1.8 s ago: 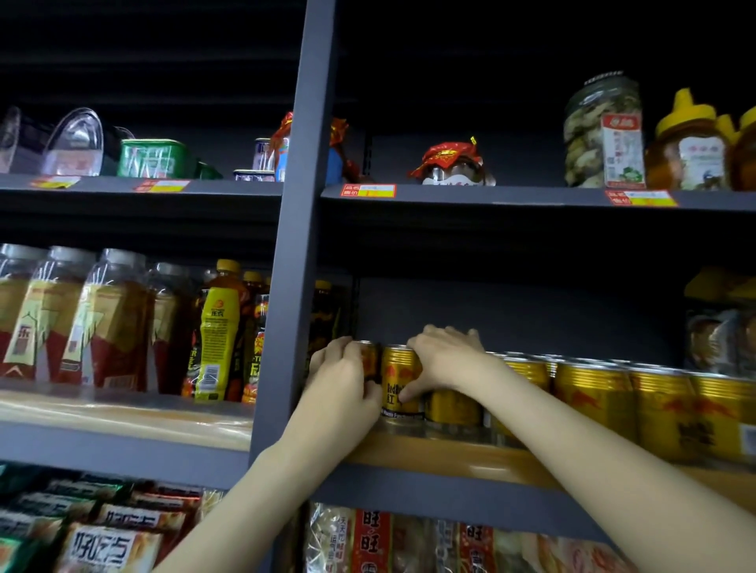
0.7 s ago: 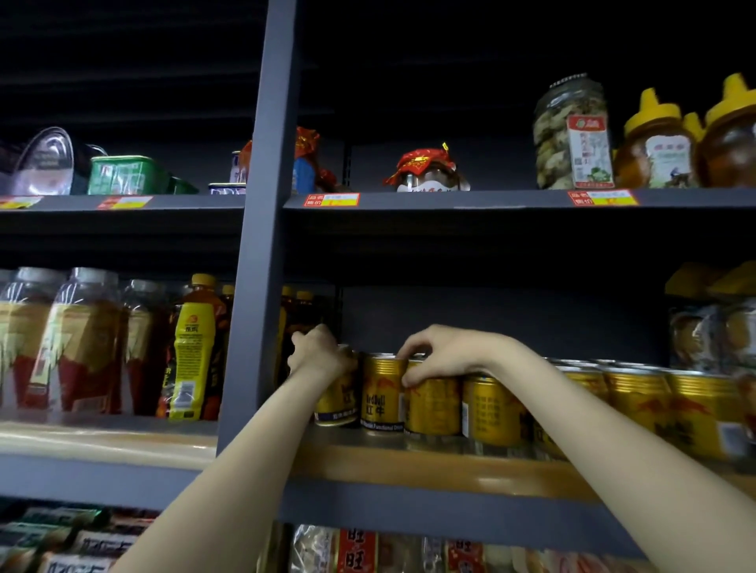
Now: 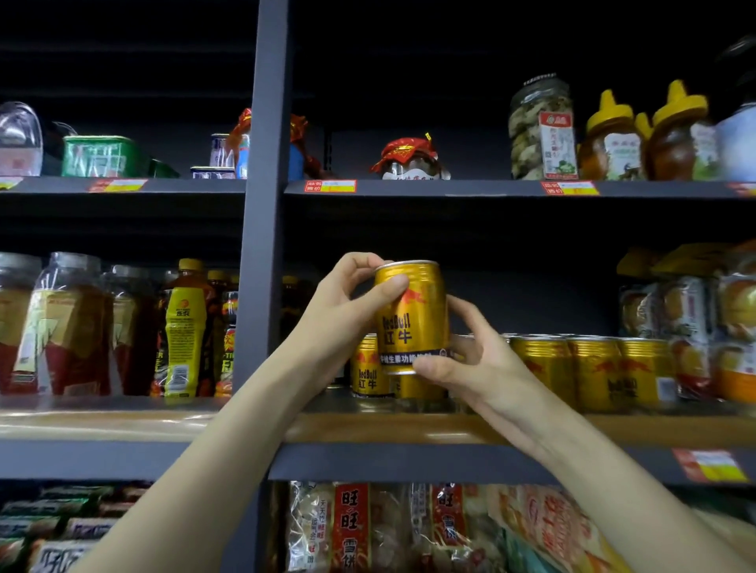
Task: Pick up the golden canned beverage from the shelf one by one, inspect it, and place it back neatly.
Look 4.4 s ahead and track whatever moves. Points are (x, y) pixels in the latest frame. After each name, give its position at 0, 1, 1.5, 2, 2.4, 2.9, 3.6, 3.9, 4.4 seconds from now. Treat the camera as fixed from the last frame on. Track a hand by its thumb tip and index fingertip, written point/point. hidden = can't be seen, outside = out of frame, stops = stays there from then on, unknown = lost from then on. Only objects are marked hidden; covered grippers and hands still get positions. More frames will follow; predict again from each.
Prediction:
golden Red Bull can: (411, 317) (408, 316) (397, 320) (396, 322) (393, 349) (375, 361) (397, 417) (518, 494) hidden
left hand: (410, 277)/(397, 268) (381, 306)/(378, 273) (377, 295)/(387, 283) (368, 285)/(391, 274) (372, 290)/(387, 301) (345, 308)/(379, 298) (360, 409)/(377, 334) (488, 528)/(496, 421) outside
right hand: (415, 375)/(426, 294) (457, 345)/(437, 314) (436, 360)/(410, 342) (437, 326)/(396, 334) (432, 358)/(399, 366) (439, 384)/(401, 392) (366, 465)/(421, 369) outside/(546, 422) unknown

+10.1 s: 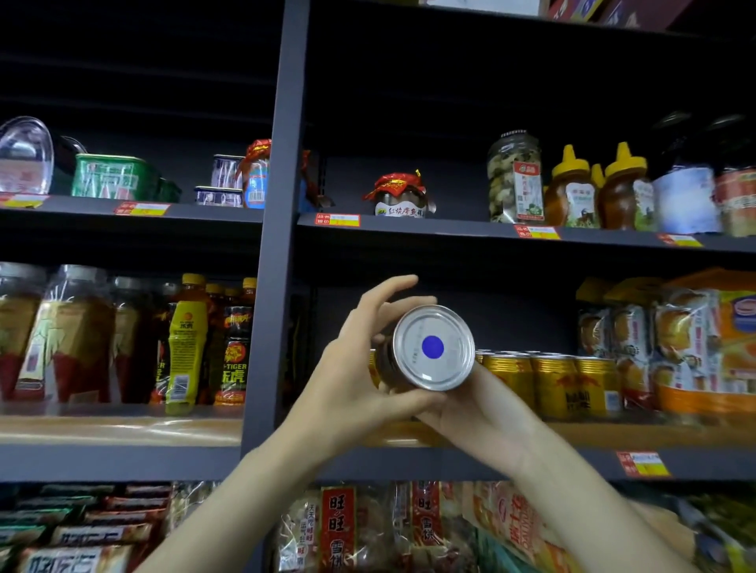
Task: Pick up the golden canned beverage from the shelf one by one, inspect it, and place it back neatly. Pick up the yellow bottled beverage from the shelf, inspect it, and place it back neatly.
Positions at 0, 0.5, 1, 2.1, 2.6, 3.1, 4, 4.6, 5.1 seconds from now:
golden Red Bull can: (430, 348) (425, 342) (356, 332) (348, 375) hidden hidden hidden hidden hidden
yellow-capped Hi-Tiger bottle: (234, 362) (234, 362) (234, 362) (234, 362) (234, 362) (234, 362) (234, 362) (236, 344) (191, 335)
left hand: (450, 397)/(422, 275) (428, 392)/(395, 340) (371, 344)/(343, 287) (377, 380)/(365, 342) (429, 375)/(406, 337) (446, 370)/(407, 335) (254, 345)/(264, 321) (102, 369)/(124, 348) (93, 367)/(122, 336)
right hand: (434, 340)/(395, 337) (429, 354)/(451, 299) (422, 317)/(415, 296) (463, 336)/(450, 321) (470, 388)/(464, 344) (508, 343)/(500, 316) (358, 334)/(355, 282) (204, 362)/(270, 300) (162, 368)/(213, 272)

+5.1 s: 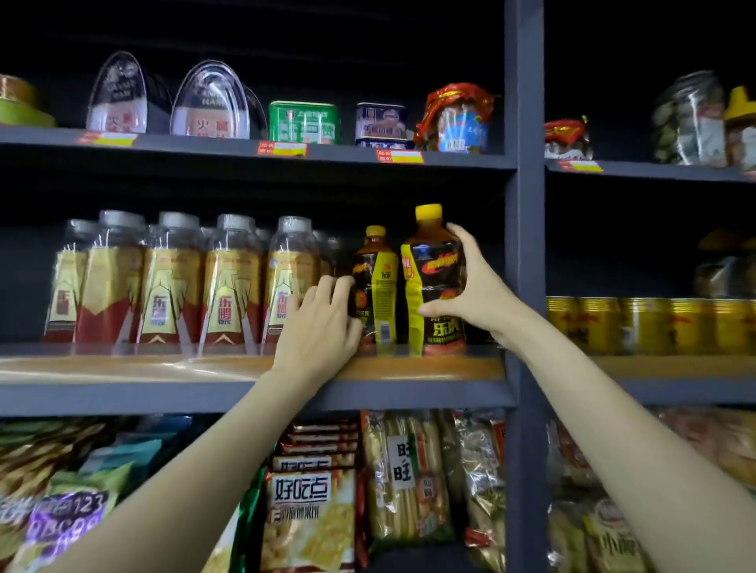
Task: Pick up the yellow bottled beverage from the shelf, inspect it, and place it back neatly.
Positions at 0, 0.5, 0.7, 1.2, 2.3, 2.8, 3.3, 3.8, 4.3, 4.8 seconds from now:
yellow-capped Hi-Tiger bottle: (435, 281) (438, 232) (396, 250) (371, 261) (354, 243) (419, 227) (452, 292) (466, 291) stops
yellow-capped Hi-Tiger bottle: hidden hidden (381, 306) (381, 306) (381, 306) (381, 306) (381, 306) (381, 306) (381, 306) (381, 286)
left hand: (355, 312)/(347, 285) (423, 316)/(390, 245) (381, 314)/(346, 223) (321, 299)/(321, 231) (347, 309)/(319, 186) (303, 306)/(306, 285) (330, 306)/(332, 286) (328, 305)/(330, 281) (331, 305)/(331, 281) (330, 305)/(328, 292)
right hand: (415, 311)/(443, 221) (434, 229)/(486, 187) (433, 219)/(435, 227) (429, 229)/(428, 241) (419, 228)/(416, 242) (403, 261)/(444, 164) (437, 288)/(470, 241) (457, 288)/(490, 244) (410, 283)/(425, 230) (402, 296)/(412, 244)

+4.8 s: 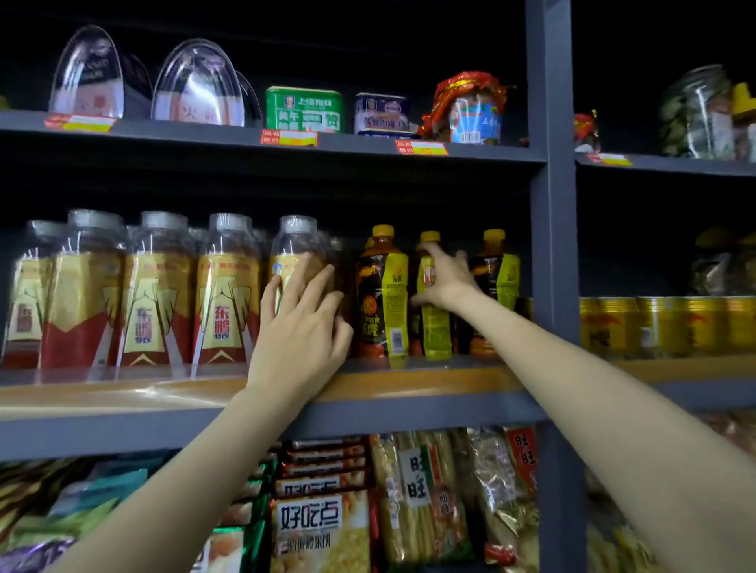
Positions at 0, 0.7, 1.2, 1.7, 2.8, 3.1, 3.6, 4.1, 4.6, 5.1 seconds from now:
yellow-capped Hi-Tiger bottle: (433, 298) hidden hidden hidden hidden hidden hidden (519, 150) (471, 234) (470, 293)
left hand: (342, 314)/(336, 299) (432, 301)/(390, 246) (424, 288)/(381, 164) (422, 280)/(396, 169) (344, 281)/(323, 208) (393, 266)/(356, 152) (372, 293)/(372, 279) (386, 329)/(368, 289) (350, 308)/(353, 274) (344, 316)/(343, 298)
right hand: (412, 300)/(419, 244) (481, 202)/(576, 118) (498, 208)/(476, 234) (481, 222)/(459, 236) (452, 232)/(470, 202) (480, 230)/(444, 249) (480, 248)/(524, 169) (481, 212)/(483, 185) (439, 244)/(473, 164) (459, 314)/(486, 235)

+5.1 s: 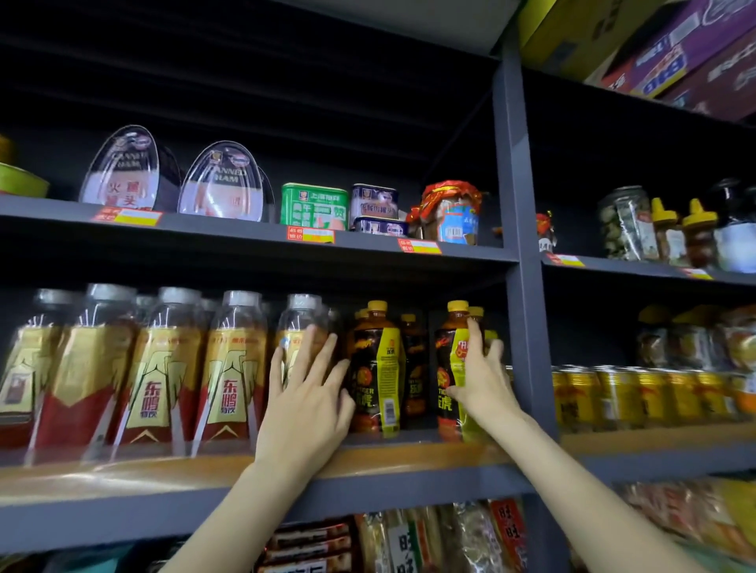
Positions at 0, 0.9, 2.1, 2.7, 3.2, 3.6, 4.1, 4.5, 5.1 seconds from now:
yellow-capped Hi-Tiger bottle: (461, 371) (476, 369) stops
yellow-capped Hi-Tiger bottle: (412, 366) (412, 366) (411, 369) (418, 369) (467, 353) (470, 314) (438, 349) (438, 339) (446, 377)
left hand: (346, 390)/(342, 370) (346, 388)/(341, 373) (385, 366)/(384, 314) (380, 367)/(376, 316) (431, 342)/(416, 300) (433, 372)/(416, 348) (431, 392)/(385, 317) (423, 394)/(408, 287) (408, 457)/(403, 414)
right hand: (447, 387)/(469, 315) (475, 392)/(487, 321) (400, 350)/(405, 310) (398, 355)/(418, 293) (444, 343)/(472, 262) (499, 298)/(548, 236) (462, 324)/(458, 328) (481, 314)/(472, 301) (429, 422)/(489, 293)

